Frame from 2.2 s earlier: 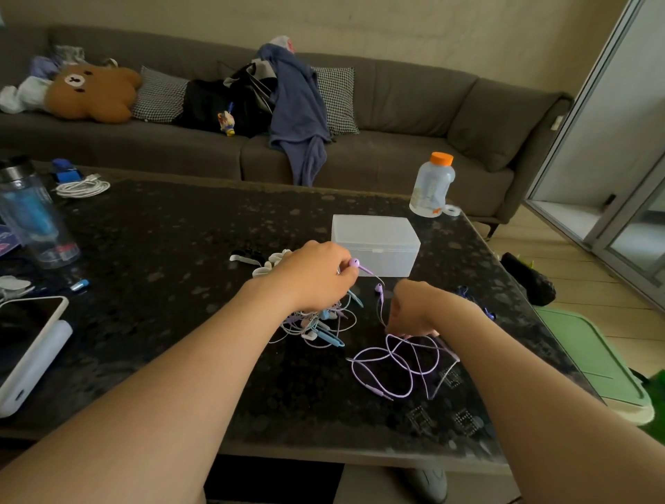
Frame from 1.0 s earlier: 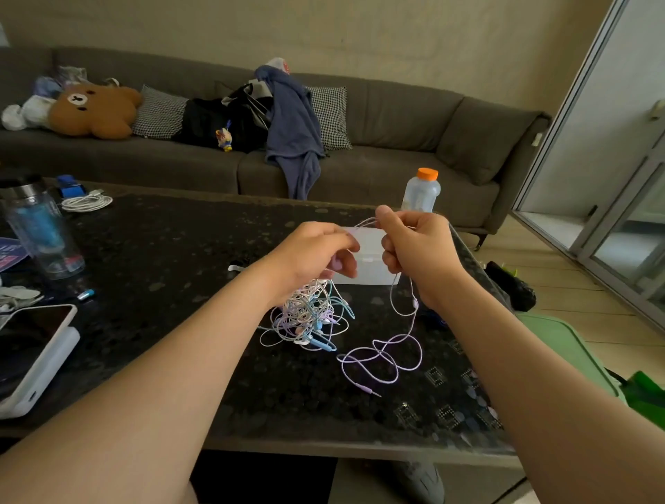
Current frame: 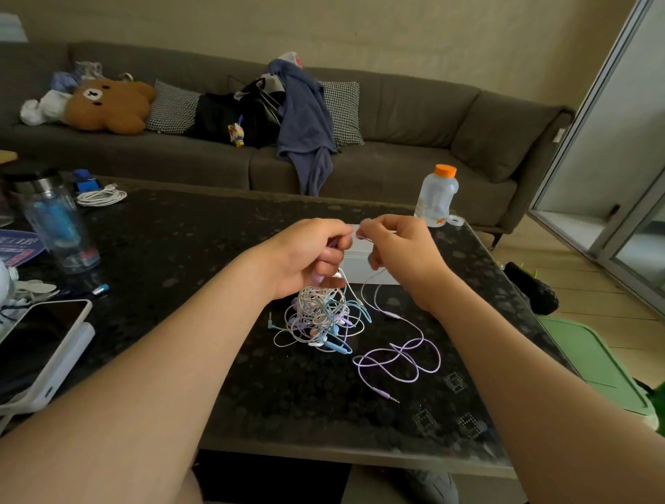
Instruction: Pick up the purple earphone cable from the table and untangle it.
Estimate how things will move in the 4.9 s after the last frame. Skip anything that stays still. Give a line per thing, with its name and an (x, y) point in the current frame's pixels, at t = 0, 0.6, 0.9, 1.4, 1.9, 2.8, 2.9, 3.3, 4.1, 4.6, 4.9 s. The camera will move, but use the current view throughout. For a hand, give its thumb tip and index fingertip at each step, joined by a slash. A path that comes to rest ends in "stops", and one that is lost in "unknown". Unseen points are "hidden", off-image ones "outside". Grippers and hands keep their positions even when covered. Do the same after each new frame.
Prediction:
purple earphone cable: (400, 348) (398, 346) (398, 347) (398, 346) (398, 333) (390, 334) (395, 338) (367, 250) (371, 242) (368, 233) (360, 235)
left hand: (349, 228)/(346, 245) (351, 217)/(369, 216) (365, 223)/(384, 231) (353, 230)/(364, 221) (347, 245)/(371, 254) (346, 231)/(362, 239) (350, 239)/(365, 250) (375, 236)/(396, 249) (362, 238)/(372, 255) (374, 212)/(394, 218) (358, 220)/(374, 226)
right hand: (366, 222)/(357, 239) (380, 216)/(370, 238) (387, 231)/(381, 244) (363, 266)/(375, 288) (375, 226)/(380, 246) (352, 248)/(355, 282) (368, 233)/(365, 267) (396, 231)/(398, 237) (383, 227)/(387, 241) (390, 231)/(382, 263) (362, 254)/(368, 280)

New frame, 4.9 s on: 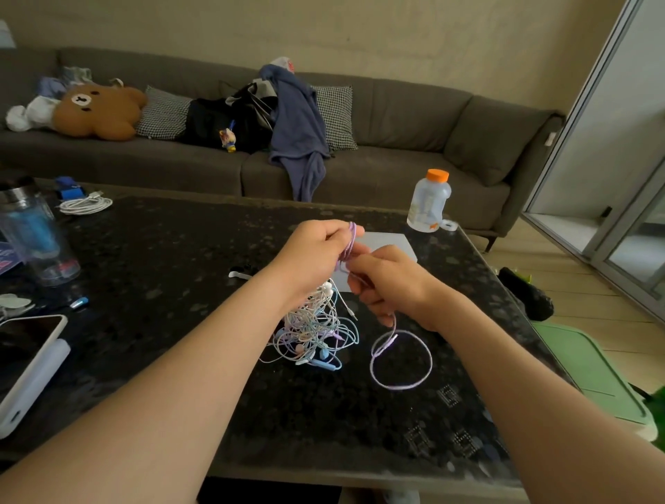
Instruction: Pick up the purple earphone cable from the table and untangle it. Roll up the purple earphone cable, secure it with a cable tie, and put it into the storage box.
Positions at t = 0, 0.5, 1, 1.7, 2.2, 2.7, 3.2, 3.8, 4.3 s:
purple earphone cable: (349, 244) (360, 253) (350, 239) (358, 248) (347, 243) (348, 250) (337, 237) (331, 268) (330, 252)
left hand: (347, 229)/(363, 235) (358, 244)/(384, 250) (342, 233)/(362, 230) (350, 244)/(382, 250) (337, 240)/(363, 242) (342, 244)/(372, 247) (325, 235)/(351, 235) (339, 246)/(345, 263) (320, 236)/(332, 250)
right hand: (350, 264)/(357, 292) (395, 227)/(384, 248) (350, 272)/(346, 290) (393, 234)/(377, 244) (347, 265)/(342, 282) (378, 233)/(369, 245) (340, 277)/(332, 292) (353, 232)/(344, 240) (343, 239)/(333, 222)

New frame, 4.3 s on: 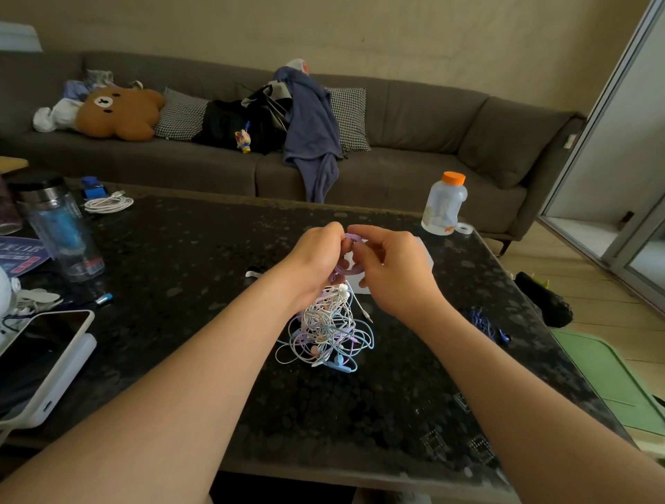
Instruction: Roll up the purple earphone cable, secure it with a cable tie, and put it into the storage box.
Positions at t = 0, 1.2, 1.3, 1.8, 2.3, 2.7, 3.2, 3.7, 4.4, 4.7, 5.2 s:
purple earphone cable: (348, 255) (291, 245) (289, 243) (293, 249) (284, 225) (319, 217) (333, 261) (352, 244) stops
tangled bunch of blue, white and pink earphones: (328, 329) (365, 359) (362, 349) stops
black cable tie: hidden hidden hidden hidden (299, 277) (327, 232) (349, 242) (380, 224) (372, 247) (361, 244) (358, 240)
left hand: (339, 238)/(351, 252) (272, 235)/(278, 256) (271, 235)/(275, 254) (279, 236)/(292, 249) (276, 225)/(287, 243) (316, 213)/(329, 229) (341, 228)/(354, 239) (346, 229)/(361, 236) (353, 222)/(367, 235) (350, 218)/(361, 232) (346, 216)/(357, 234)
right hand: (361, 242)/(351, 225) (333, 352)/(338, 310) (305, 342)/(319, 327) (266, 313)/(267, 299) (311, 284)/(307, 272) (346, 242)/(332, 225) (343, 251)/(347, 232) (382, 234)/(382, 213) (364, 250)/(354, 232) (371, 240)/(352, 223) (349, 253)/(357, 220)

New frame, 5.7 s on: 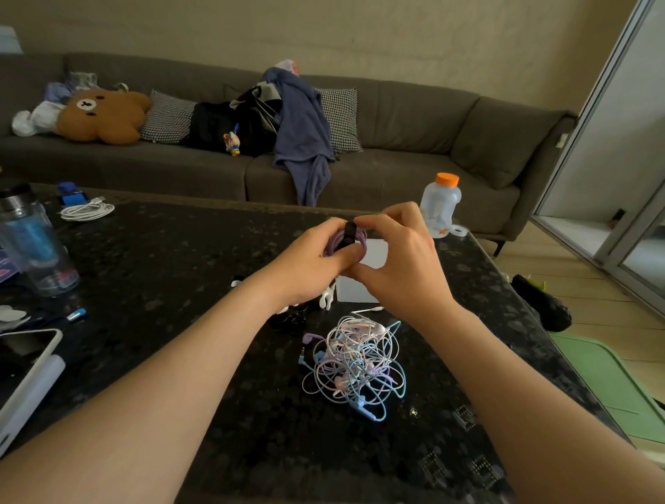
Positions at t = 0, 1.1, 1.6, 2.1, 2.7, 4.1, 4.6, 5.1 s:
purple earphone cable: (346, 244) (356, 243) (355, 222) (347, 216) (343, 225) (350, 254) (330, 252) (334, 254)
black cable tie: (349, 234) (352, 238) (354, 228) (342, 216) (340, 226) (342, 265) (325, 252) hidden
translucent plastic storage box: (362, 275) (362, 275) (362, 275) (362, 275) (362, 275) (362, 275) (362, 275) (381, 254)
left hand: (361, 242)/(367, 229) (357, 224)/(367, 219) (346, 200)/(360, 209) (343, 196)/(349, 199) (335, 203)/(344, 216) (362, 244)/(370, 245) (341, 257)/(345, 253) (343, 258)/(343, 251)
right hand: (341, 263)/(355, 221) (381, 230)/(360, 217) (331, 262)/(351, 234) (332, 253)/(328, 258) (363, 242)/(358, 235) (366, 250)/(366, 231) (385, 275)/(377, 251) (376, 291)/(367, 249)

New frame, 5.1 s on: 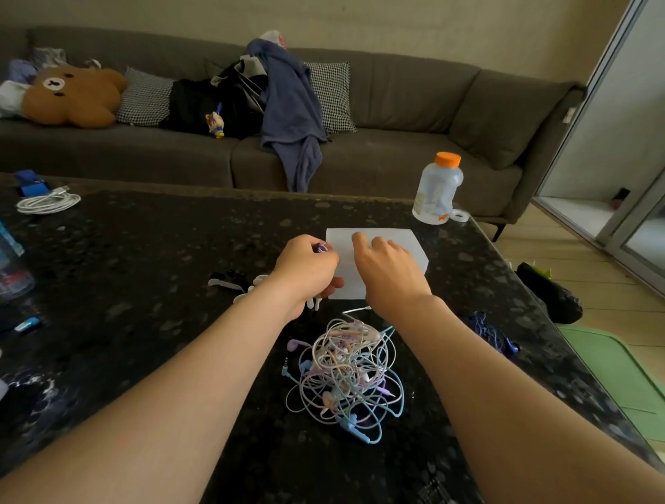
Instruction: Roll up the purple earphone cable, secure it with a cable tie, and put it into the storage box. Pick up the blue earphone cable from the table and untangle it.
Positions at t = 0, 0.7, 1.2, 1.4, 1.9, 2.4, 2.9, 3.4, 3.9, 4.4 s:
purple earphone cable: (321, 248) (315, 264) (315, 243) (334, 254) (337, 260) (355, 242) (343, 254) (331, 266) stops
black cable tie: hidden hidden hidden (331, 255) (344, 248) (356, 241) (347, 255) (339, 268) stops
translucent plastic storage box: (369, 263) (358, 277) (360, 275) (363, 274) (367, 277) (372, 273) (372, 272) (366, 260) (359, 261) (366, 263)
left hand: (332, 252)/(332, 244) (320, 268)/(327, 265) (320, 246)/(323, 242) (334, 257)/(340, 253) (338, 264)/(336, 258) (351, 255)/(350, 233) (351, 273)/(332, 258) (325, 258)/(332, 256) (321, 258)/(324, 246) (367, 319)/(370, 309)
right hand: (369, 287)/(359, 240) (377, 278)/(358, 229) (372, 228)/(368, 203) (394, 223)/(383, 206) (363, 258)/(372, 243) (355, 274)/(371, 246) (358, 305)/(366, 243) (356, 289)/(354, 237) (365, 272)/(353, 245) (392, 336)/(371, 317)

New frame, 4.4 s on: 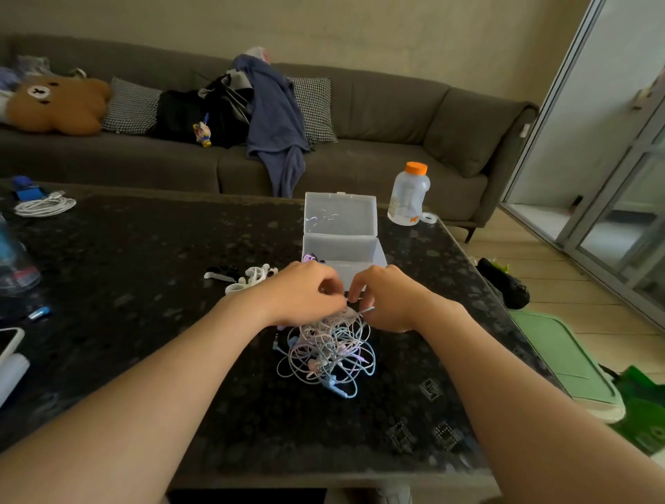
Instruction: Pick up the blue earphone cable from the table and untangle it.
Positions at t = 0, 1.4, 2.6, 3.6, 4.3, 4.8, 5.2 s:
tangled bunch of blue, white and pink earphones: (327, 348) (335, 325) (315, 293) (334, 296) (328, 297) (326, 299) (331, 317)
left hand: (345, 298)/(348, 292) (347, 268)/(343, 259) (300, 226)/(301, 241) (283, 239)/(290, 252) (323, 227)/(325, 245) (317, 240)/(325, 242) (322, 256)/(320, 296)
right hand: (367, 315)/(350, 301) (396, 178)/(390, 185) (362, 240)/(374, 266) (392, 209)/(398, 207) (345, 249)/(343, 225) (351, 230)/(344, 235) (396, 199)/(386, 204)

